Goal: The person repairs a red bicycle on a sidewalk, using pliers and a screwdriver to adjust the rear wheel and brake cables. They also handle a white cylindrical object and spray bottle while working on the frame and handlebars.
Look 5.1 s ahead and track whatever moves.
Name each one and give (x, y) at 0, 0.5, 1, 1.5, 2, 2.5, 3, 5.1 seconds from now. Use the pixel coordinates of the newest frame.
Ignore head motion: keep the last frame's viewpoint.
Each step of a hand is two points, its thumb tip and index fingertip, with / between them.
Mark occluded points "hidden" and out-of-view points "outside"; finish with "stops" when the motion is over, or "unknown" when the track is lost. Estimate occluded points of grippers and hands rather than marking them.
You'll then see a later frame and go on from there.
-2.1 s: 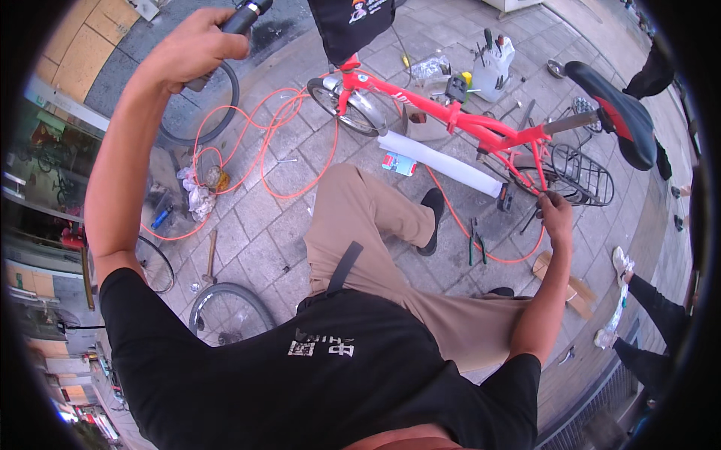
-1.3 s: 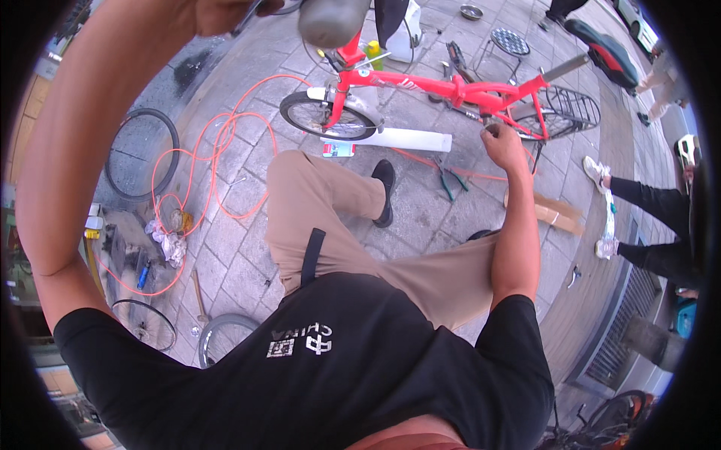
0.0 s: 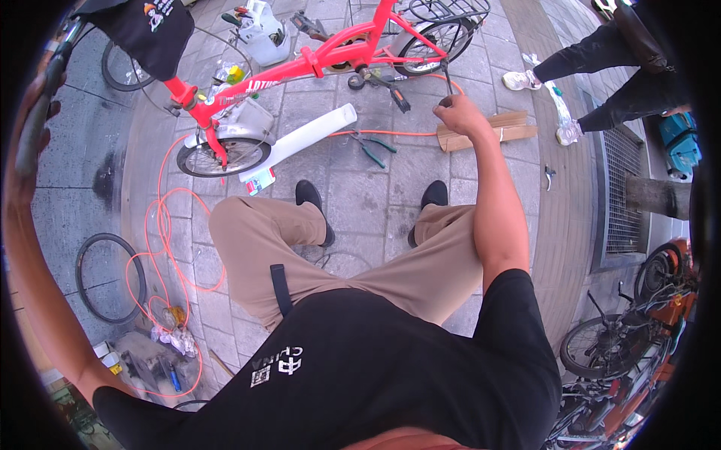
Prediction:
red folding bicycle: (338, 61) (344, 46) (398, 74) (351, 121) (370, 54) (358, 64) (445, 94) (514, 119)
cut-open white plastic tool jug: (246, 117) (246, 117) (246, 117) (246, 117) (246, 117) (246, 117) (246, 117) (229, 164)
green bottle with yellow cap: (234, 74) (234, 74) (234, 74) (234, 74) (234, 74) (234, 74) (234, 74) (188, 139)
right hand: (435, 111)/(441, 110) (407, 129)/(414, 124) (433, 133)/(439, 124) (431, 62)/(446, 31) outside (358, 14)/(374, 7) (544, 54)/(541, 43) (613, 156)/(602, 164)

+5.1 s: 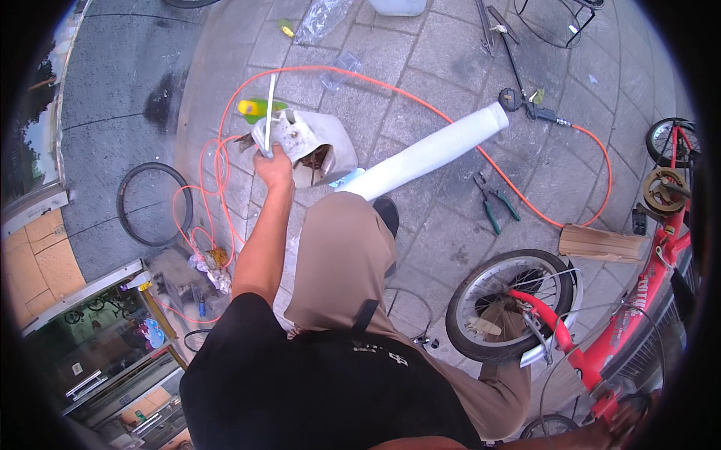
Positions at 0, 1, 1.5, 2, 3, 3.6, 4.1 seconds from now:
red folding bicycle: (636, 309) (649, 290) (651, 293) (650, 273) (642, 290) (625, 301) (636, 295)
small metal hand tool: (486, 30) (494, 38) (469, 118) (228, 185) hidden hidden hidden
left hand: (275, 139)/(265, 143) (475, 49)/(477, 41) (478, 129)/(474, 124) (272, 148)/(271, 144) (301, 129)/(299, 128) (294, 162)/(288, 147) unknown

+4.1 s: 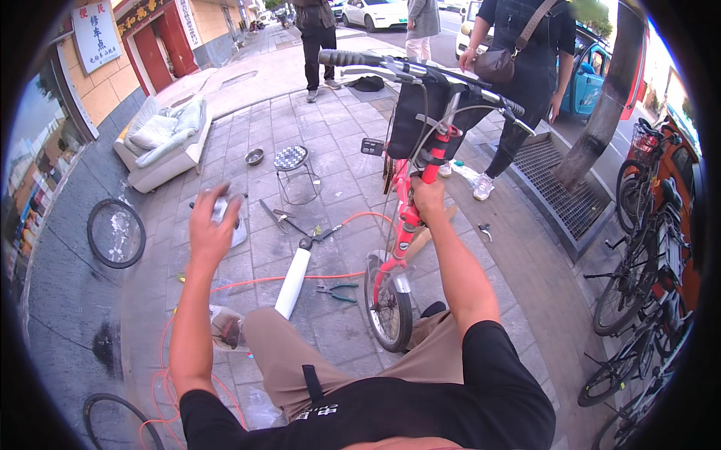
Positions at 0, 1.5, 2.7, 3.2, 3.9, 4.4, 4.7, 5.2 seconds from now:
red folding bicycle: (408, 208) (409, 208) (406, 224) (398, 227) (411, 229) (398, 240) stops
gray brake cable: hidden (405, 163) (383, 182) (390, 204) (351, 211) (369, 224) (357, 209) (372, 217)
left hand: (237, 205)/(227, 190) (357, 73)/(348, 59) (364, 219)/(350, 205) (359, 235)/(357, 239) (360, 243)/(354, 246) (381, 261)/(378, 268) (381, 260)/(377, 258) (381, 265)/(381, 257)
right hand: (414, 178)/(412, 181) (411, 179)/(410, 180) (424, 112)/(417, 128) (411, 158)/(400, 172) (417, 292)/(423, 291) (404, 297)/(408, 297) (403, 298)/(406, 295) (397, 301)/(401, 295)

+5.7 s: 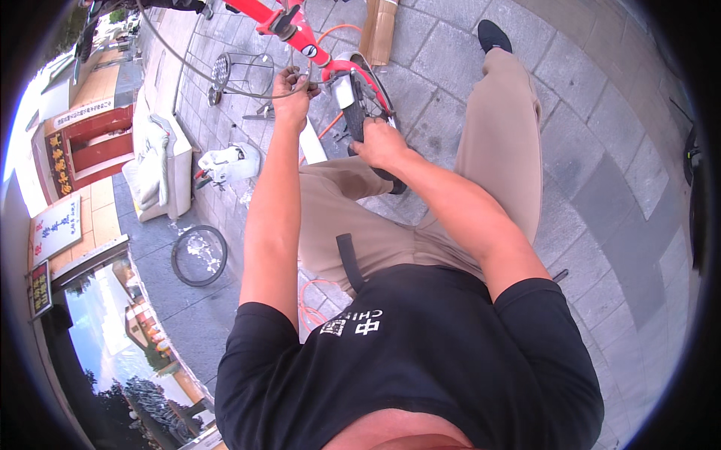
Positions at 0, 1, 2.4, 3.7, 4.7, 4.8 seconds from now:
red folding bicycle: (310, 51) (308, 44) (287, 28) (279, 24) (232, 35) (231, 39)
gray brake cable: (197, 70) (186, 38) (186, 38) (186, 38) hidden hidden
left hand: (306, 77)/(297, 68) (82, 78)/(70, 77) (87, 57)/(76, 63) (85, 51)/(71, 59) (73, 71)/(66, 58) (63, 78)/(57, 67)
right hand: (355, 146)/(371, 129) (391, 134)/(398, 108) (408, 119)/(414, 99) (406, 119)/(414, 95) (392, 81)/(403, 71) (249, 24)/(258, 11)

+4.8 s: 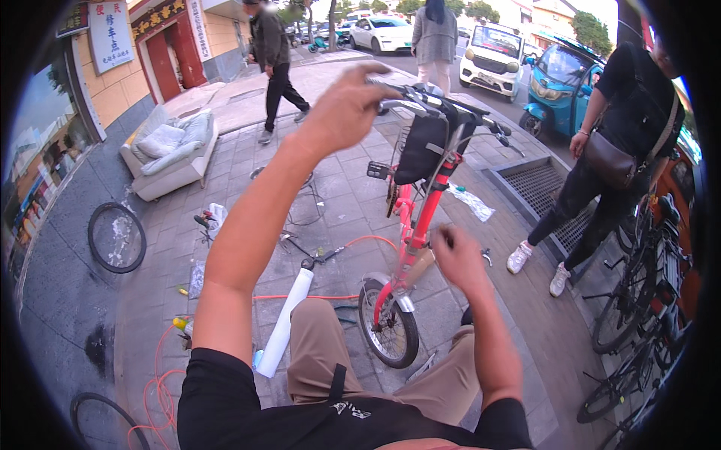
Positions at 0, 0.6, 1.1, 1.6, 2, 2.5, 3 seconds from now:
red folding bicycle: (415, 234) (390, 229) (385, 235) (385, 238) (397, 233) (411, 229) (410, 241)
gray brake cable: hidden hidden (404, 237) (399, 214) (439, 161) (438, 173) hidden
left hand: (380, 100)/(390, 87) (374, 67)/(373, 59) (391, 67)/(394, 59) (394, 65)/(396, 60) (357, 68)/(368, 67) (347, 67)/(356, 67) (345, 62)/(352, 73)
right hand: (433, 244)/(436, 238) (375, 111)/(392, 114) (460, 117)/(455, 91) (448, 127)/(443, 97) (441, 135)/(449, 121) (433, 117)/(430, 114) (446, 122)/(439, 131)

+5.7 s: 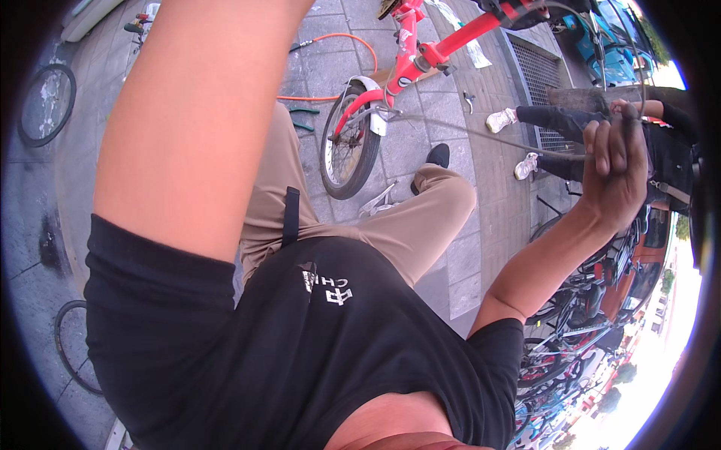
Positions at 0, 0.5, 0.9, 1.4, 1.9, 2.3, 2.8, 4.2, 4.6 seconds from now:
red folding bicycle: hidden (403, 74) (399, 76) (388, 72) (389, 71) (384, 72) (385, 75) (398, 85) (406, 83)
gray brake cable: (541, 150) (474, 155) (379, 41) (341, 16) (331, 0) (326, 3) (326, 0) (486, 96) (466, 67)
right hand: (634, 128)/(619, 102) (454, 145)/(453, 145) (517, 82)/(494, 89) (444, 114)/(441, 110) (408, 138)/(405, 136) (377, 165)/(372, 161) (350, 159)/(359, 160) (369, 158)/(389, 159) (379, 160)/(399, 157)

